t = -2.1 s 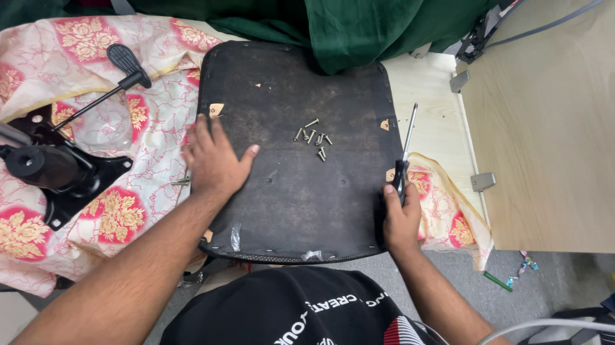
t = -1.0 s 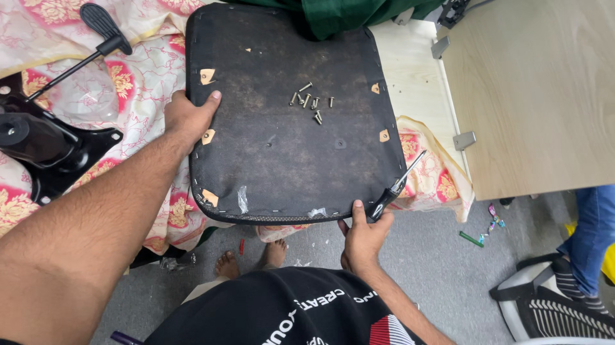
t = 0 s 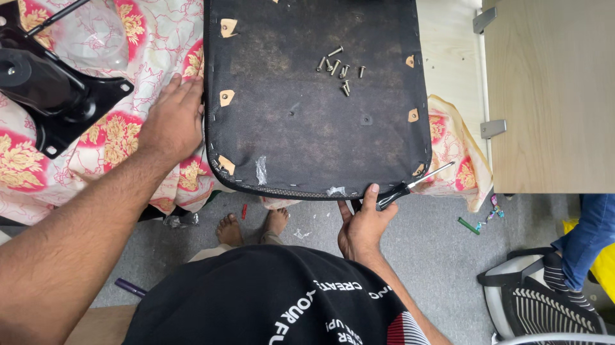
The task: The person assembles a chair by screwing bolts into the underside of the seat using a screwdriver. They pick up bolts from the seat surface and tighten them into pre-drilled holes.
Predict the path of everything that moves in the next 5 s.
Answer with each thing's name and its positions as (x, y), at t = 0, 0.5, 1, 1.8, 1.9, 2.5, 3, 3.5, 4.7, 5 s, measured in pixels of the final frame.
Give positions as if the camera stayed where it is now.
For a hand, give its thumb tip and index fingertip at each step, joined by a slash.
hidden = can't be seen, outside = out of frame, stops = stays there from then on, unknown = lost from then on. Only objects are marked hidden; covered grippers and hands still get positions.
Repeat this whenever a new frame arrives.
black chair seat: (315, 81) (314, 84) (314, 85) (314, 80) (316, 79) (320, 79) (307, 69) (323, 77) (301, 93) (296, 88)
black-handled screwdriver: (406, 188) (405, 187) (404, 185) (409, 183) (411, 184) (412, 190) (416, 178) (446, 183) (456, 85) (423, 74)
left hand: (199, 107)/(199, 76) (188, 131)/(196, 96) (186, 119)/(187, 109) (326, 84)/(326, 73) (328, 86)/(326, 57) (253, 12)/outside outside outside (198, 122)/(153, 139) (275, 89)/(242, 45)
right hand: (374, 187)/(383, 191) (373, 188)/(381, 191) (373, 187)/(380, 191) (376, 185)/(381, 189) (378, 185)/(383, 189) (385, 183)/(390, 181) (380, 167)/(391, 166) (404, 172)/(417, 168) (431, 111)/(442, 102) (404, 101)/(423, 100)

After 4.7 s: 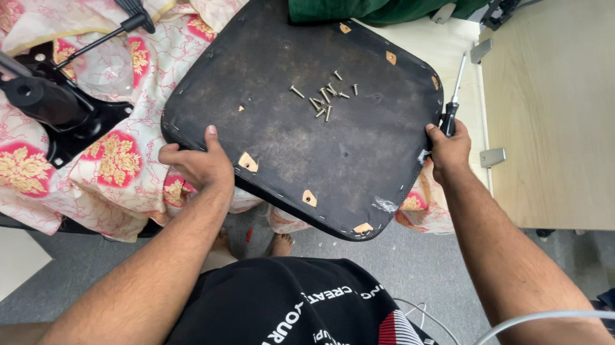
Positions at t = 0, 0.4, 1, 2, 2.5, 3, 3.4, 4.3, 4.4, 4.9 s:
black-handled screwdriver: (454, 101) (418, 87) (373, 93) (381, 109) (388, 106) (386, 104) (384, 104) (257, 131) (243, 136) (255, 130)
silver bolt: hidden hidden hidden (290, 77) (230, 132) (194, 105) (246, 151) (238, 154) (238, 154) (246, 155)
left hand: (211, 130)/(170, 143) (280, 100)/(252, 60) (315, 104)/(311, 84) (281, 81)/(282, 70) (228, 138)/(229, 127) (202, 110)/(198, 101) (246, 153)/(247, 149) (246, 164)/(241, 155) (245, 165)/(242, 155) (251, 165)/(247, 156)
right hand: (431, 125)/(442, 117) (401, 112)/(420, 111) (366, 122)/(384, 114) (378, 139)/(392, 130) (380, 133)/(395, 129) (381, 133)/(395, 128) (380, 133)/(394, 129) (266, 132)/(281, 104) (252, 135)/(258, 105) (262, 122)/(282, 84)

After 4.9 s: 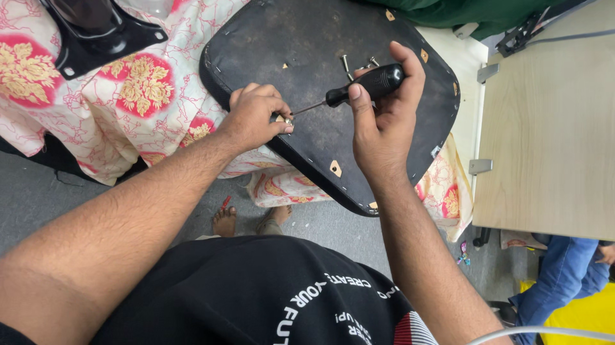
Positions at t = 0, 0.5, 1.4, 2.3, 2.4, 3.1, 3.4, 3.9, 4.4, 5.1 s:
black-handled screwdriver: (344, 94) (335, 98) (331, 88) (318, 90) (323, 89) (338, 98) (364, 89) (338, 99) (344, 98) (338, 100)
right hand: (353, 87)/(395, 53) (338, 90)/(374, 57) (337, 54)/(357, 47) (322, 70)/(340, 41) (339, 70)/(348, 45) (357, 80)/(372, 68) (389, 75)/(404, 62) (360, 81)/(375, 67) (373, 81)/(382, 69) (353, 79)/(373, 72)

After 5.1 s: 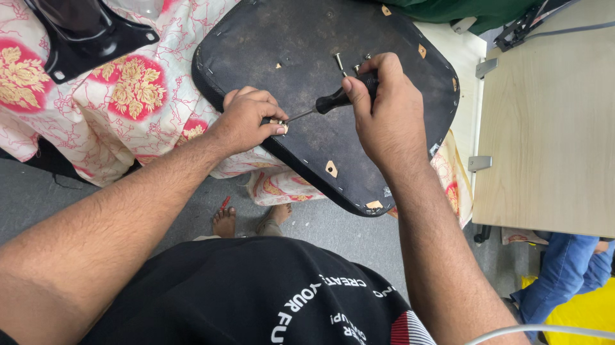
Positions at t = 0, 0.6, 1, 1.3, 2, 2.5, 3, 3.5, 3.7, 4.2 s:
black-handled screwdriver: (332, 102) (322, 101) (311, 100) (305, 99) (299, 89) (300, 88) (302, 87) (305, 93) (307, 98) (309, 100)
right hand: (346, 80)/(367, 73) (335, 99)/(337, 64) (312, 100)/(322, 68) (303, 80)/(317, 57) (310, 52)/(304, 48) (306, 56)/(309, 35) (316, 68)/(313, 38) (317, 72)/(316, 49) (303, 66)/(322, 47) (302, 72)/(321, 45)

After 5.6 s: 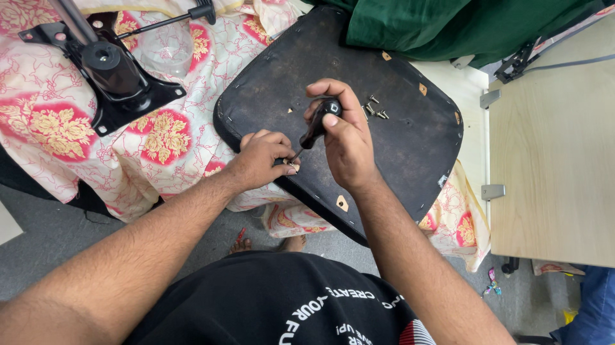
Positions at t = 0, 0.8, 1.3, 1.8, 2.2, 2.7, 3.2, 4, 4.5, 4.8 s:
right hand: (319, 117)/(320, 93) (310, 114)/(320, 90) (308, 117)/(310, 93) (311, 122)/(309, 101) (311, 120)/(314, 97) (312, 121)/(310, 100) (314, 125)/(320, 106) (319, 117)/(319, 94) (319, 115)/(318, 102) (315, 129)/(314, 101)

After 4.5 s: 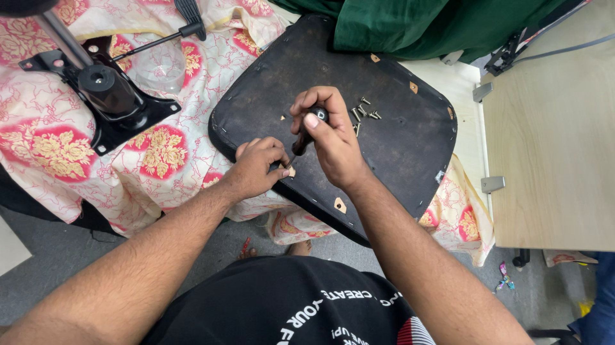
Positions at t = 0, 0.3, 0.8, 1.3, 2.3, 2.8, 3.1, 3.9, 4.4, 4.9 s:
black-handled screwdriver: (303, 141) (303, 140) (301, 139) (307, 134) (411, 138) (398, 147) (396, 146) stops
silver bolt: (288, 168) (289, 168) (287, 167) (290, 167) hidden hidden (305, 157) stops
silver bolt: hidden hidden hidden hidden hidden hidden hidden hidden (302, 148) (336, 187)
left hand: (287, 175)/(285, 167) (287, 175)/(286, 166) (287, 174)/(286, 166) (287, 174)/(287, 166) (291, 158)/(292, 153) (348, 129)/(342, 123) (349, 123)/(342, 122) (315, 114)/(312, 109) (304, 152)/(302, 144) (336, 188)/(337, 182)
right hand: (306, 119)/(305, 106) (304, 133)/(301, 106) (302, 138)/(304, 95) (297, 135)/(315, 94) (448, 140)/(453, 144) (434, 144)/(436, 145) (432, 141)/(433, 141) (432, 139)/(435, 136) stops

